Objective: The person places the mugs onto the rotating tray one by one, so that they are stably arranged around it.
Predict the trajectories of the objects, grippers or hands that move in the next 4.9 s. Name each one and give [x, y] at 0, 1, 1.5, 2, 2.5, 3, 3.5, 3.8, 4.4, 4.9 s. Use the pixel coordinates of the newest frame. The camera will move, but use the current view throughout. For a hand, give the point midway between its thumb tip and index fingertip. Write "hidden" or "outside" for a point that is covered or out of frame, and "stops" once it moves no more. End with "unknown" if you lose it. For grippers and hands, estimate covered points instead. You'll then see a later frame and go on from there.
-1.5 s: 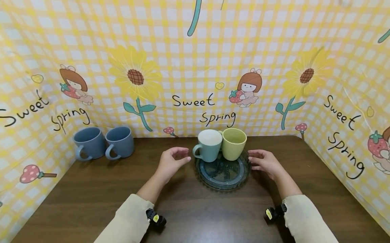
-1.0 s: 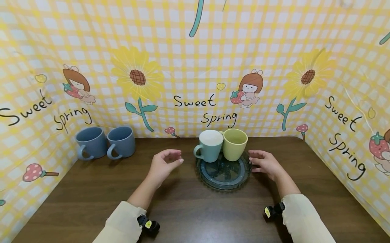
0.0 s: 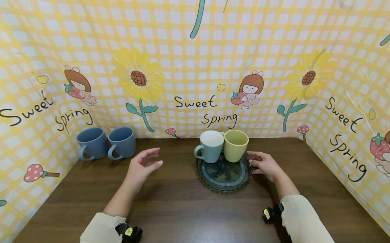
left hand: [155, 154] [136, 152] [125, 152] [116, 150] [110, 150] [108, 149] [110, 150] [112, 150] [107, 152] [106, 153]
right hand: [240, 155] [242, 159] [242, 160] [243, 161] stops

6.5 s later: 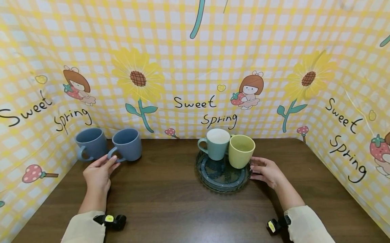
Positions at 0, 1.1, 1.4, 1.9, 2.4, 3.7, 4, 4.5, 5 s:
blue mug: [127, 144] [136, 145] [140, 145] [147, 145] [152, 146] [169, 149] [173, 150] [178, 150] [181, 149]
left hand: [110, 155] [116, 154] [118, 154] [124, 154] [129, 154] [145, 156] [148, 156] [153, 156] [157, 155]

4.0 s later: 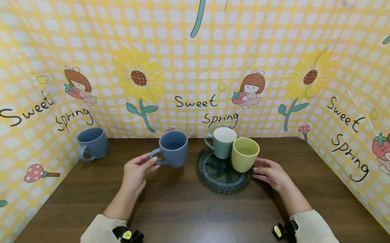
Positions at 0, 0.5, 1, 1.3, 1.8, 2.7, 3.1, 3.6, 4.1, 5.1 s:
blue mug: [174, 149] [179, 149] [183, 149] [186, 148] [192, 149] [201, 149] [205, 149] [207, 149] stops
left hand: [149, 156] [154, 155] [158, 154] [160, 154] [166, 153] [175, 153] [180, 152] [183, 152] [185, 152] [186, 152]
right hand: [247, 162] [246, 163] [245, 164] [244, 167] [245, 167] [244, 169] [244, 169] [245, 170] [246, 171] [246, 165]

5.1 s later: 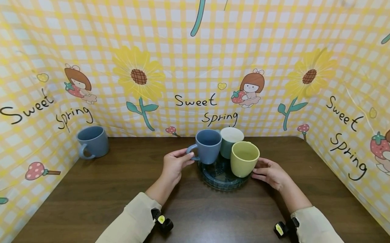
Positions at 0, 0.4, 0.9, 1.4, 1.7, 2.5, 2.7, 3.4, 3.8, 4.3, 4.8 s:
left hand: [186, 151] [187, 151] [188, 152] [190, 153] [192, 154] [193, 152] [193, 150] [189, 151] [186, 152] [180, 153] [172, 155]

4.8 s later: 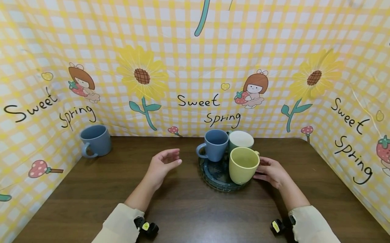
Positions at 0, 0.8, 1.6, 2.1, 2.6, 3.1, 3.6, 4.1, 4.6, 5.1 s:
left hand: [175, 155] [158, 153] [140, 148] [131, 147] [119, 147] [107, 146] [98, 147] [91, 149] [89, 150] [84, 152]

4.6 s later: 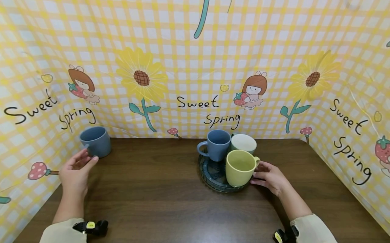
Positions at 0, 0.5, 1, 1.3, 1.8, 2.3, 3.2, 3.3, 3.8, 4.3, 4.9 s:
wide blue mug: [96, 142] [96, 142] [96, 142] [96, 142] [96, 142] [95, 142] [97, 142] [97, 142] [100, 144] [105, 143] [109, 145]

